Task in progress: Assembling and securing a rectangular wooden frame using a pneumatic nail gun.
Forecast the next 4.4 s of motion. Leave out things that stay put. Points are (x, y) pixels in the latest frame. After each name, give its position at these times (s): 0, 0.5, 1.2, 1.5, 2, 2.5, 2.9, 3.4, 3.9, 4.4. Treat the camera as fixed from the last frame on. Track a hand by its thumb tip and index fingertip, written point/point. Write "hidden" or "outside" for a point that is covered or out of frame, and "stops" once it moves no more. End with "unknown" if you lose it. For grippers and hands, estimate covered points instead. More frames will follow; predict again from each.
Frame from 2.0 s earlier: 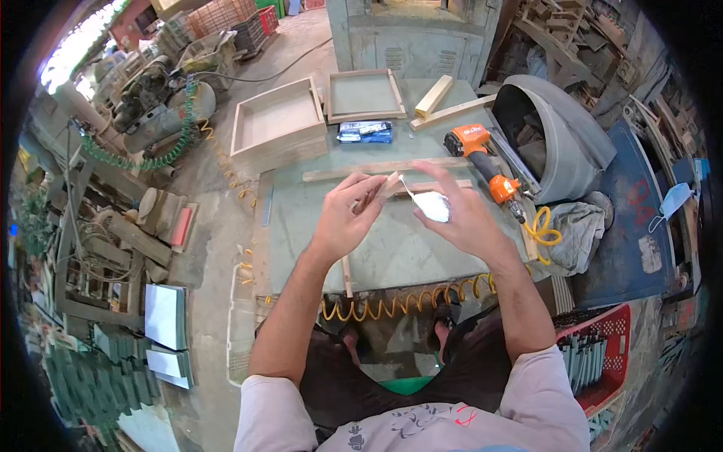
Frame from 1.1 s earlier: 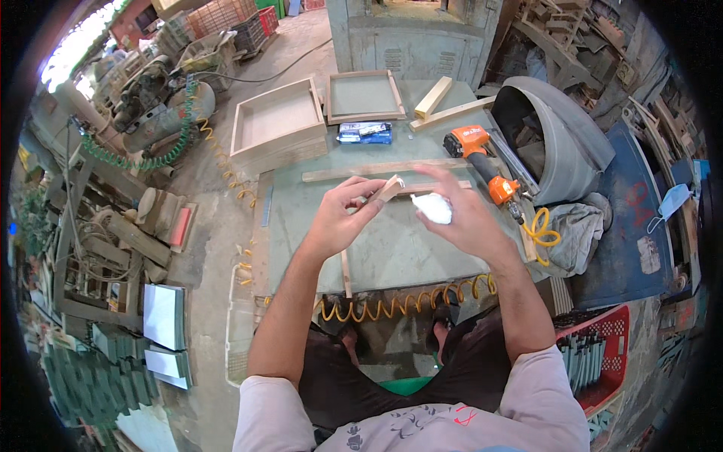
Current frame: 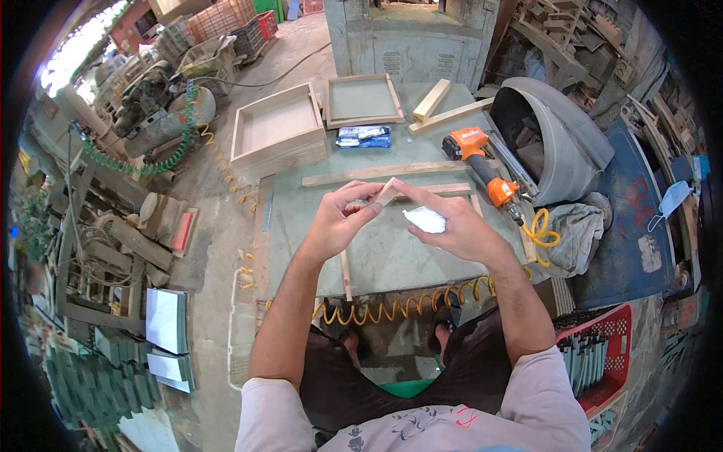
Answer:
white glue bag: (426, 219) (431, 220) (422, 199) (424, 208) (425, 208) (425, 213) (431, 193) (452, 178) (433, 191) (437, 203)
short wooden strip: (378, 194) (378, 195) (344, 186) (358, 195) (361, 195) (361, 194) (354, 189) (387, 193) (391, 205) (381, 197)
short wooden strip: (384, 198) (383, 198) (347, 181) (362, 189) (365, 190) (364, 188) (356, 183) (387, 187) (394, 200) (387, 199)
left hand: (378, 208)/(384, 187) (378, 207)/(384, 186) (308, 168)/(319, 160) (325, 176)/(334, 172) (330, 176)/(340, 175) (330, 177)/(339, 175) (319, 175)/(328, 171) (323, 174)/(300, 157) (401, 217)/(404, 189) (385, 205)/(387, 182)
right hand: (410, 233)/(395, 179) (416, 234)/(399, 181) (392, 225)/(429, 152) (393, 227)/(433, 161) (399, 226)/(419, 170) (400, 224)/(415, 173) (397, 216)/(430, 152) (428, 192)/(452, 146) (412, 208)/(431, 151) (425, 204)/(417, 164)

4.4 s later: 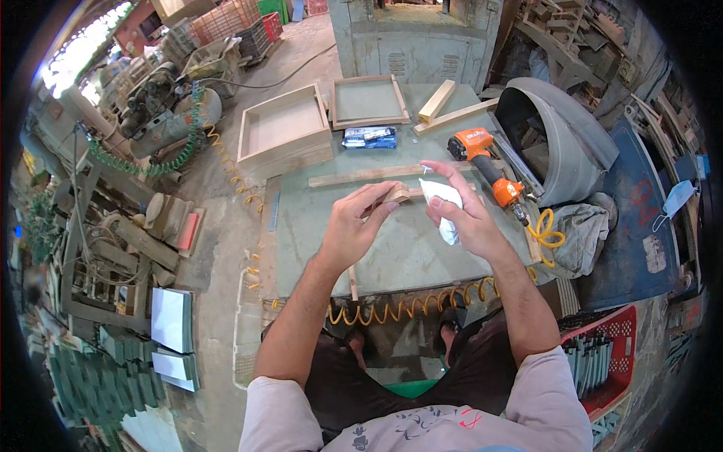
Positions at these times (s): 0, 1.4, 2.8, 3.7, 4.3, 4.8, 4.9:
white glue bag: (443, 203) (439, 211) (437, 209) (436, 213) (436, 214) (422, 229) (428, 227)
left hand: (391, 205)/(393, 183) (395, 213)/(401, 190) (402, 209)/(413, 194) (396, 208)/(405, 190) (390, 204)/(400, 186) (390, 205)/(391, 185) (389, 205)/(389, 185)
right hand: (431, 204)/(423, 164) (425, 206)/(415, 202) (421, 210)/(416, 190) (422, 219)/(410, 186) (423, 223)/(410, 179) (412, 234)/(402, 185) (412, 238)/(400, 188)

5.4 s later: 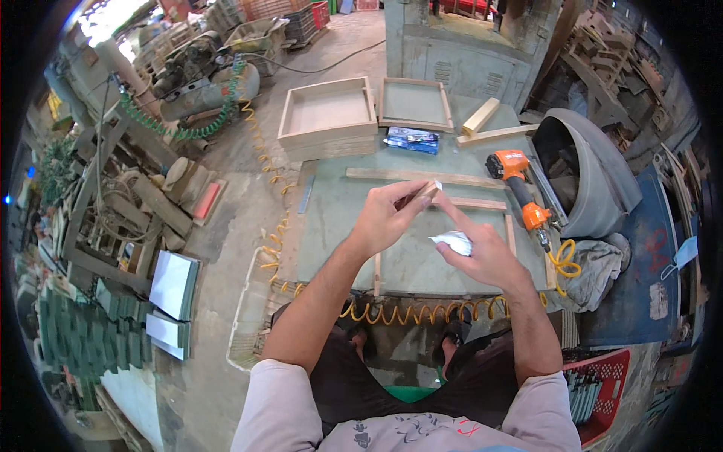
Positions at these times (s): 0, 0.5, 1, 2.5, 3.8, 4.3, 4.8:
white glue bag: (454, 242) (473, 220) (427, 144) (409, 158) stops
short wooden strip: (420, 194) (418, 180) (361, 146) (340, 179) (451, 260) (437, 253) (439, 254)
short wooden strip: (426, 198) (424, 183) (367, 147) (345, 182) (468, 261) (515, 238) (513, 235)
left hand: (426, 201)/(428, 183) (421, 186)/(424, 167) (365, 149)/(365, 134) (340, 144)/(343, 134) (457, 229)/(457, 215) (438, 219)/(440, 218) (440, 220)/(446, 220)
right hand: (442, 247)/(445, 189) (478, 198)/(475, 171) (428, 133)/(437, 119) (527, 303)/(513, 291) (469, 248)/(471, 240) (506, 242)/(512, 236) (503, 238)/(510, 230)

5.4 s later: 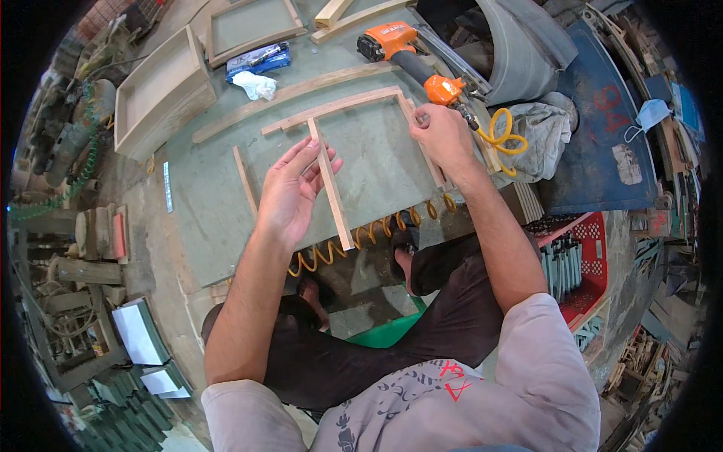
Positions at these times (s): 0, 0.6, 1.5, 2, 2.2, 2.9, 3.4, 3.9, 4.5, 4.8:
short wooden strip: (330, 183) (321, 182) (312, 171) (314, 170) (314, 170) (311, 169) (286, 161) (289, 167) (310, 181) (307, 179)
short wooden strip: (421, 120) (419, 118) (418, 143) stops
left hand: (311, 140)/(321, 138) (304, 140)/(316, 139) (309, 134)/(308, 127) (311, 133)/(309, 128) (310, 133)/(308, 129) (305, 132)/(304, 127) (273, 119)/(280, 119) (279, 127)/(282, 126) (301, 148)/(285, 137) (299, 148)/(286, 131)
right hand: (413, 127)/(418, 117) (412, 123)/(419, 115) (395, 103)/(400, 97) (394, 102)/(398, 97) (395, 102)/(398, 98) (396, 104)/(400, 98) (401, 96)/(402, 96) (402, 92)/(417, 79) (308, 190)/(308, 147) (309, 188)/(303, 148)

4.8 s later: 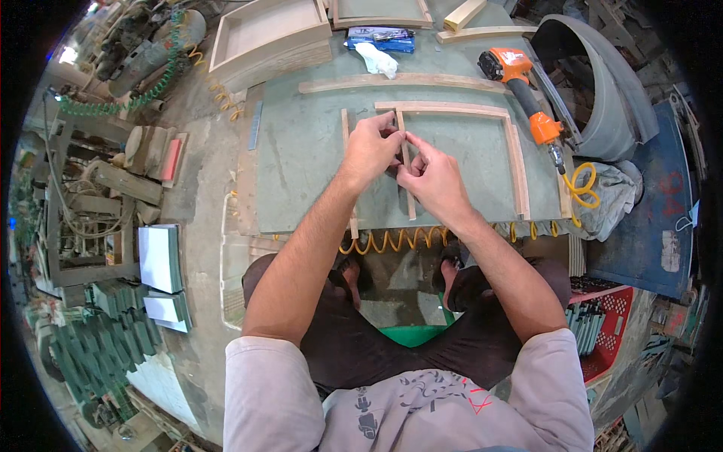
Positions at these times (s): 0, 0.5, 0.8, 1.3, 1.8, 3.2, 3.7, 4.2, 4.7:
longer wooden strip: (347, 158) (347, 158) (347, 158) (347, 158) (347, 158) (465, 226) (469, 218) stops
left hand: (403, 133)/(392, 113) (403, 137)/(395, 112) (402, 135)/(394, 112) (401, 134)/(394, 113) (379, 115)/(366, 105) (395, 220)/(390, 202) (397, 213)/(396, 204) (388, 213)/(386, 202) (391, 214)/(388, 204)
right hand: (403, 174)/(406, 135) (401, 172)/(406, 136) (401, 172)/(405, 136) (400, 170)/(404, 136) (396, 161)/(421, 125) (513, 217)/(515, 209) (518, 216)/(519, 207) (511, 210)/(514, 204) (512, 212)/(517, 206)

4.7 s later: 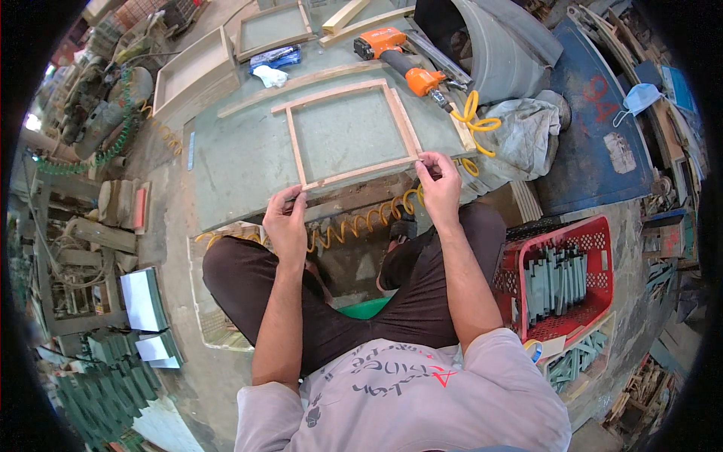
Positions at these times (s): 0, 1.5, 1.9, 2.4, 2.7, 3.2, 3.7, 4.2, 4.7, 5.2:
longer wooden strip: (361, 172) (343, 178) (363, 173) (361, 174) (369, 171) (386, 161) stops
left hand: (303, 194)/(300, 187) (307, 195)/(303, 188) (314, 196)/(310, 188) (312, 198)/(308, 189) (306, 197)/(304, 192) (290, 163)/(286, 169) (374, 89)/(380, 79) (390, 50)/(382, 63) (411, 55)/(405, 61) (417, 52)/(411, 60)
right hand: (419, 164)/(423, 158) (319, 163)/(320, 161) (316, 175)/(322, 172) (313, 180)/(320, 175) (306, 191)/(316, 175) (408, 81)/(400, 90) (489, 74)/(472, 92) (490, 73)/(472, 70) (502, 84)/(489, 97) (491, 78)/(475, 69)

